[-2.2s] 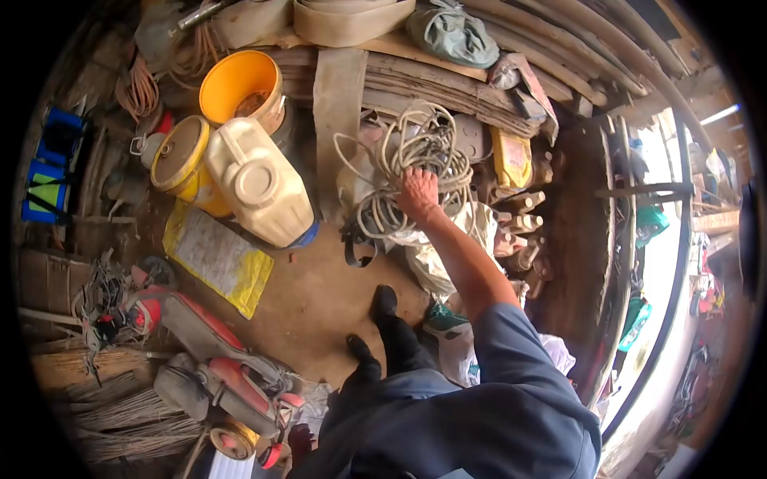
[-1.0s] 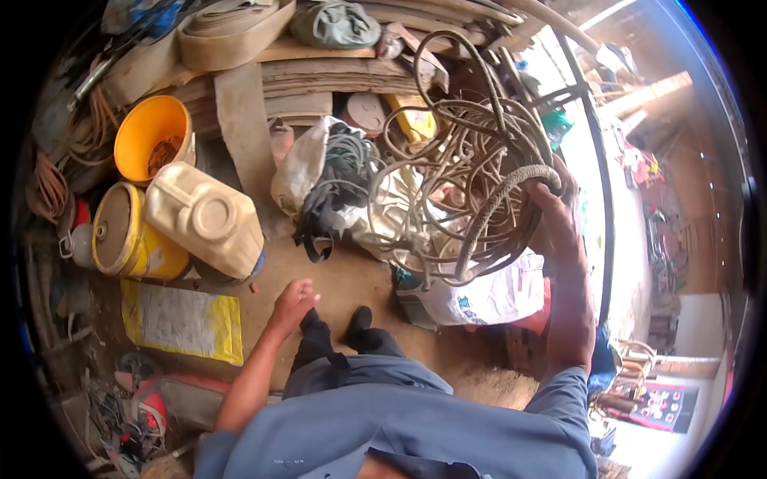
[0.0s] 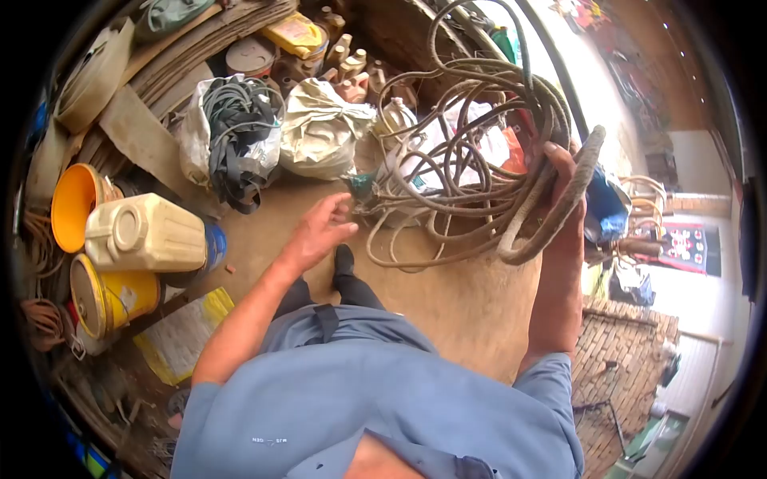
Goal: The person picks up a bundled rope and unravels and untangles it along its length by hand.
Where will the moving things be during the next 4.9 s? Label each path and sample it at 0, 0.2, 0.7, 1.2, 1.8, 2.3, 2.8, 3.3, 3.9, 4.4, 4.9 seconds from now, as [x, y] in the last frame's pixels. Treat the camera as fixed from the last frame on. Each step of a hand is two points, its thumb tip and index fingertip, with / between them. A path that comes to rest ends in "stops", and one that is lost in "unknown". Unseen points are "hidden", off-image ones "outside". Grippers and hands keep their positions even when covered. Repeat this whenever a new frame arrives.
long beige rope: [485, 156] [504, 181] [502, 206] [505, 258] [545, 228] [574, 232] [580, 243] [594, 267] [597, 229] [622, 247] [620, 258]
left hand: [352, 228]/[346, 196] [377, 247]/[377, 203] [497, 296]/[500, 244] [497, 258]/[497, 245] [577, 187]/[571, 170] [616, 184]/[611, 173] [621, 192]/[615, 184] [628, 165]/[620, 161] [656, 209]/[649, 202] [659, 224]/[652, 220] [642, 249]/[635, 247]
right hand: [548, 143]/[544, 134] [573, 179]/[563, 165] [531, 217]/[529, 209] [542, 259]/[534, 252] [579, 312]/[575, 308] [591, 326]/[586, 324] [570, 329]/[565, 332] [566, 358]/[560, 362] [558, 361]/[555, 362] [572, 323]/[574, 323] [602, 267]/[605, 262]

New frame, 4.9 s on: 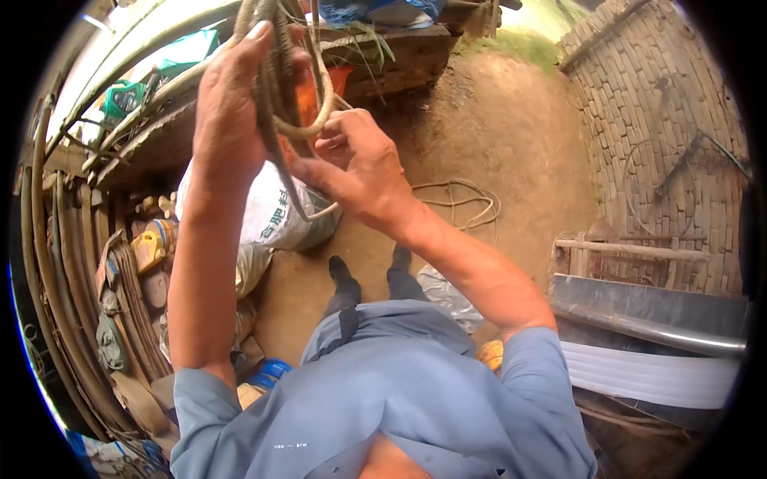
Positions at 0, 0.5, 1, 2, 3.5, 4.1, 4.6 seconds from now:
long beige rope: [294, 102] [333, 109] [326, 141] [308, 169] [388, 211] [423, 185] [408, 174]
left hand: [257, 27]/[287, 29] [286, 23]/[332, 24] [240, 65]/[255, 58] [144, 78]/[165, 62] [318, 266]/[323, 251] [372, 165]/[386, 156] [316, 204]/[367, 182]
right hand: [297, 174]/[318, 130] [325, 145]/[332, 134] [568, 85]/[550, 79] [575, 175]/[568, 174] [536, 126]/[528, 124] [358, 206]/[357, 193] [432, 114]/[432, 116]

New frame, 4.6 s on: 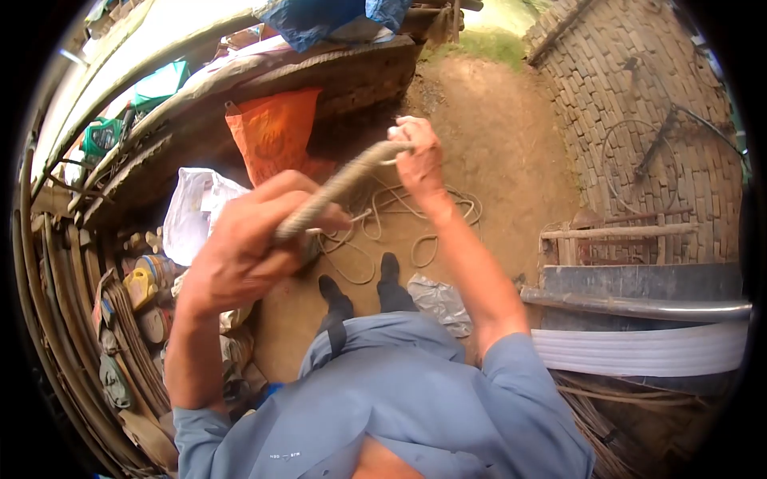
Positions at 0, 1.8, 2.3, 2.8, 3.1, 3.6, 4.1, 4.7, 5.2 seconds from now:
long beige rope: [378, 198] [353, 219] [346, 224] [355, 213] [357, 218] [363, 223] [375, 220] [378, 211] [383, 209]
left hand: [290, 243]/[334, 217] [161, 123]/[179, 84] [108, 81]/[150, 57] [67, 132]/[92, 122] [45, 164]/[62, 148] [59, 159]/[80, 136] [158, 149]/[164, 136] [97, 111]/[122, 99] unknown
right hand: [397, 132]/[398, 134] outside outside unknown

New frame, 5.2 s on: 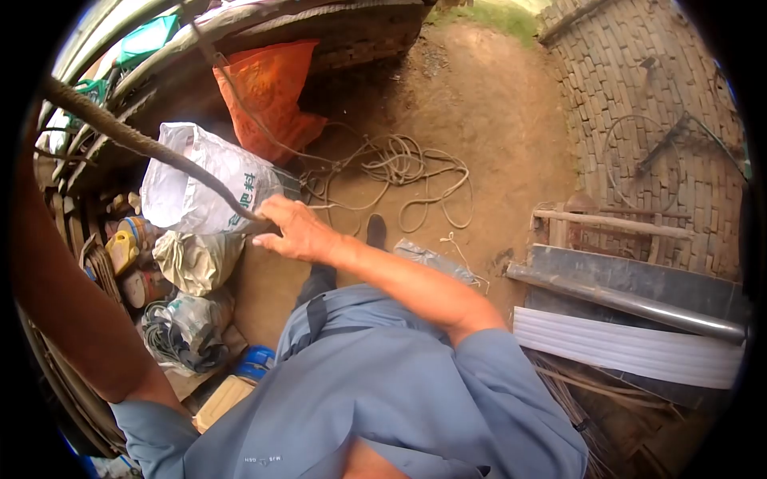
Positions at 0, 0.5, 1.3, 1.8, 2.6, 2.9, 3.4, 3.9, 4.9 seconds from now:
long beige rope: [378, 168] [369, 173] [386, 220] [415, 218] [376, 208] [377, 198] [395, 173] [450, 182] [374, 185]
right hand: [259, 240]/[262, 216] [420, 185]/[423, 187] [693, 129]/[667, 129] unknown

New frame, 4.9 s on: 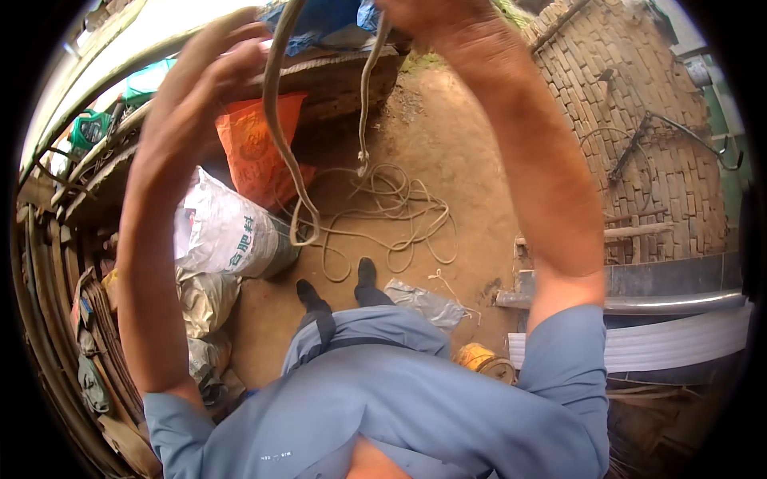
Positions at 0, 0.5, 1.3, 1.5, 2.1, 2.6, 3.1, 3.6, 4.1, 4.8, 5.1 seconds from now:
long beige rope: [374, 192] [391, 183] [411, 202] [418, 208] [403, 205] [415, 201] [405, 196] [398, 192] [365, 176] [359, 191] [358, 196]
left hand: [258, 47]/[266, 25] [152, 55]/[196, 26] unknown
right hand: outside [384, 96]/[395, 100] unknown

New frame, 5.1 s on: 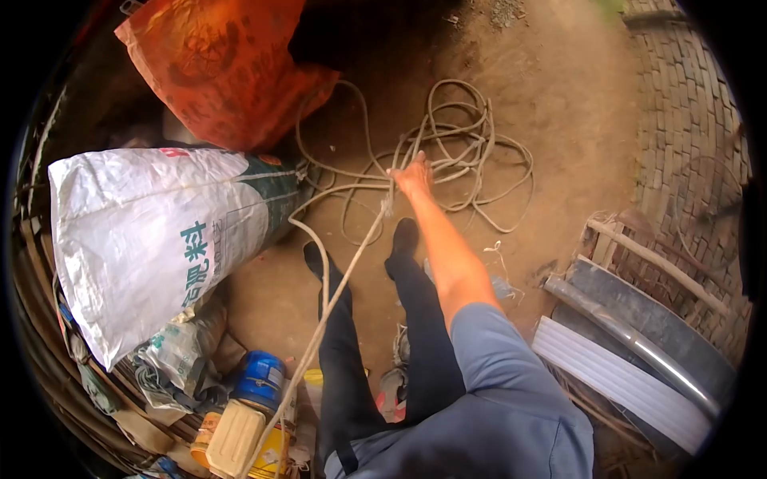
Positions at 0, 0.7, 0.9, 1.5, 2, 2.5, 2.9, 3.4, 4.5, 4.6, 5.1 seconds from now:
long beige rope: [425, 162] [411, 176] [409, 177] [489, 232] hidden hidden hidden hidden hidden hidden hidden
left hand: [241, 476]/[241, 473] [233, 456]/[233, 454] [233, 453]/[233, 451] [191, 472]/[189, 467] outside unknown
right hand: [389, 173]/[423, 153] [378, 213]/[389, 203] [375, 211]/[384, 205] [568, 239]/[559, 236] [722, 328]/[709, 333] unknown

